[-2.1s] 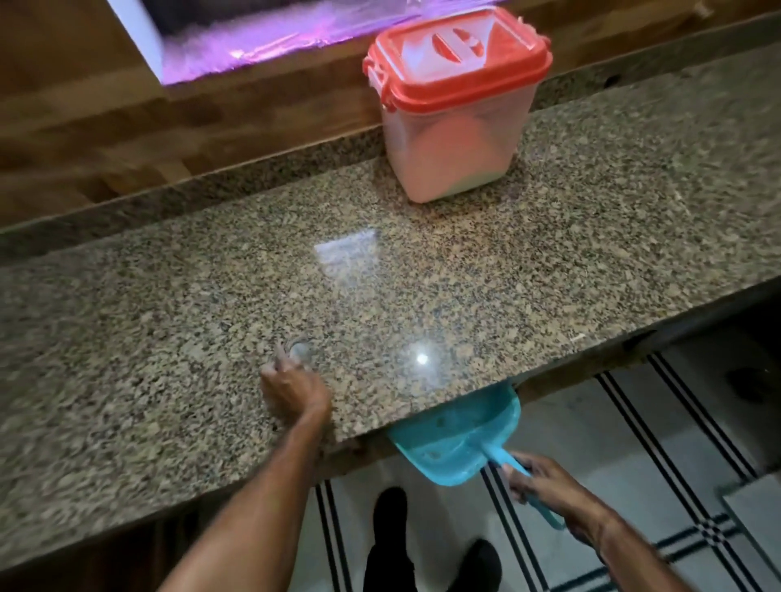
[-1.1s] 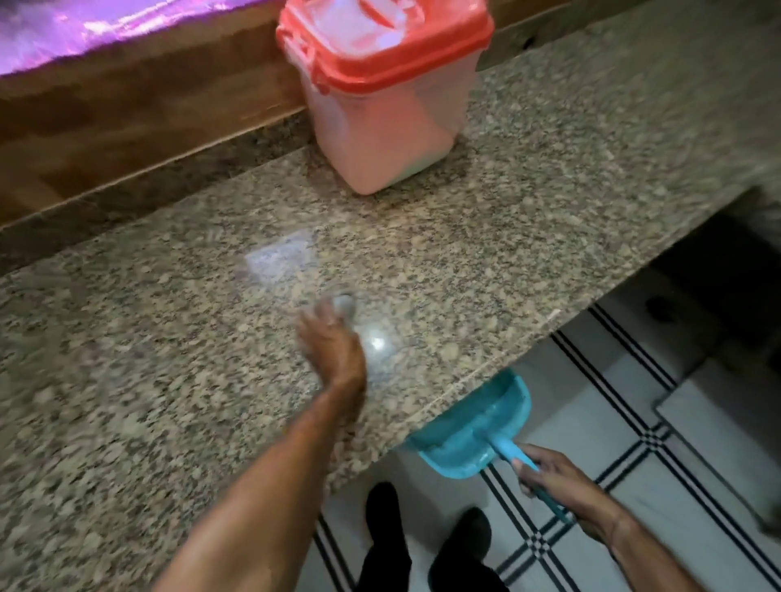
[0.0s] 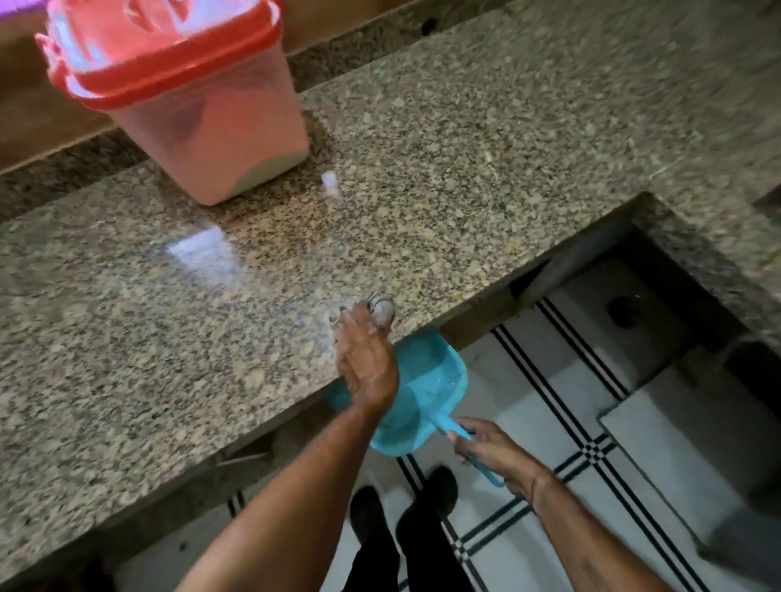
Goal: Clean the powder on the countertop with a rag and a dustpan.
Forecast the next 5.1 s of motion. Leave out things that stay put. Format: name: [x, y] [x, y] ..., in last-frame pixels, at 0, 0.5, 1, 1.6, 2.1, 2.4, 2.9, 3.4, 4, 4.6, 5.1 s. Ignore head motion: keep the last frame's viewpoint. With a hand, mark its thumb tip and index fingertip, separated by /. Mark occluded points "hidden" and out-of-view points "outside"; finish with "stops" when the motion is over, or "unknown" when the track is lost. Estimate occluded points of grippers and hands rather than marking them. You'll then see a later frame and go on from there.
blue plastic dustpan: [419, 393] [436, 381] [449, 366] [447, 368] [470, 354] [481, 357] [490, 364] [445, 382] [380, 440] [378, 419] [373, 423]
grayish-white rag: [377, 311] [379, 304] [386, 269] [383, 212] [463, 230] [418, 145] [524, 234] [389, 325] [294, 343] [383, 335] [356, 386]
left hand: [371, 327]/[365, 308] [379, 300]/[371, 284] [386, 263]/[391, 263] [382, 201]/[389, 200] [463, 222]/[466, 229] [417, 152]/[415, 156] [506, 234]/[512, 235] [374, 319]/[398, 317] [283, 338]/[286, 319] [379, 332]/[384, 320] [354, 417]/[353, 388]
right hand: [447, 434]/[438, 429] [471, 424]/[460, 416] [481, 408]/[472, 402] [468, 406]/[463, 401] [493, 399]/[484, 398] [500, 409]/[493, 405] [509, 421]/[503, 420] [469, 445]/[466, 434] [420, 503]/[410, 493] [405, 477]/[397, 470] [386, 476]/[376, 469]

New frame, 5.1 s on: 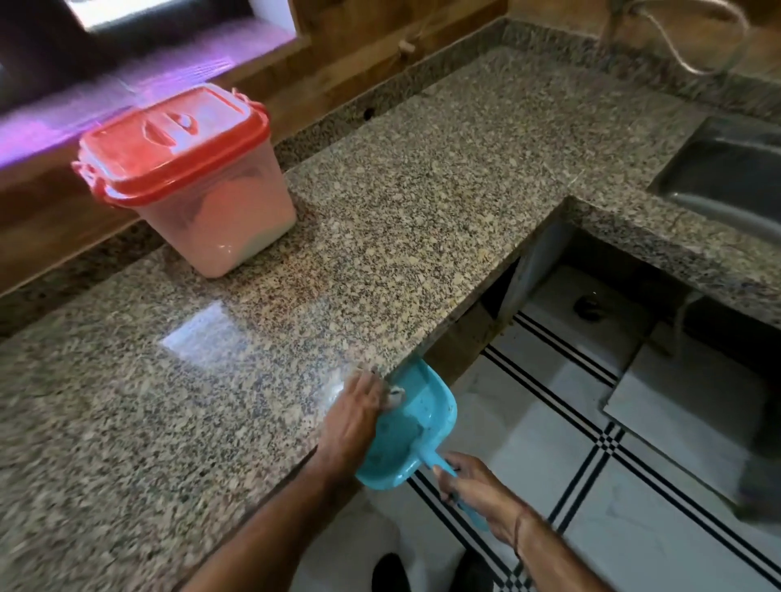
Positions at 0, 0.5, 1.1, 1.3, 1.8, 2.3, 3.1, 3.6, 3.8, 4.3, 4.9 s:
blue plastic dustpan: [410, 427] [411, 428] [404, 432] [396, 428] [385, 430] [397, 451] outside outside outside outside outside
grayish-white rag: [388, 395] [366, 377] [392, 351] [373, 370] [355, 369] [387, 409] outside outside outside outside outside
left hand: [393, 423]/[385, 398] [355, 374]/[361, 390] [386, 345]/[377, 355] [367, 370]/[366, 377] [349, 363]/[349, 366] [381, 404]/[383, 409] outside outside outside outside outside
right hand: [434, 470]/[424, 469] [436, 474]/[426, 471] [441, 477]/[432, 476] [424, 465]/[415, 464] [415, 469]/[407, 463] [421, 491]/[413, 489] outside outside outside outside outside

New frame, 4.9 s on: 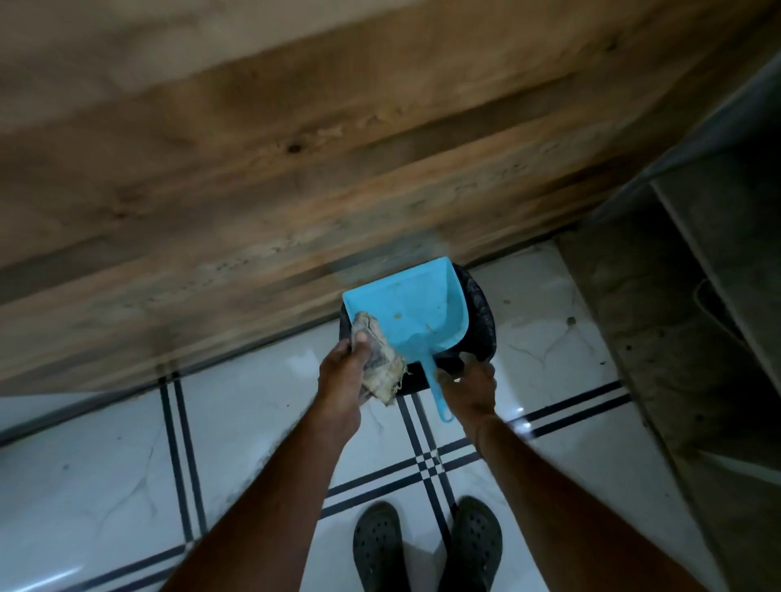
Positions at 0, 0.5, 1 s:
grayish-white rag: [378, 360] outside hidden
right hand: [437, 371]/[452, 360] outside unknown

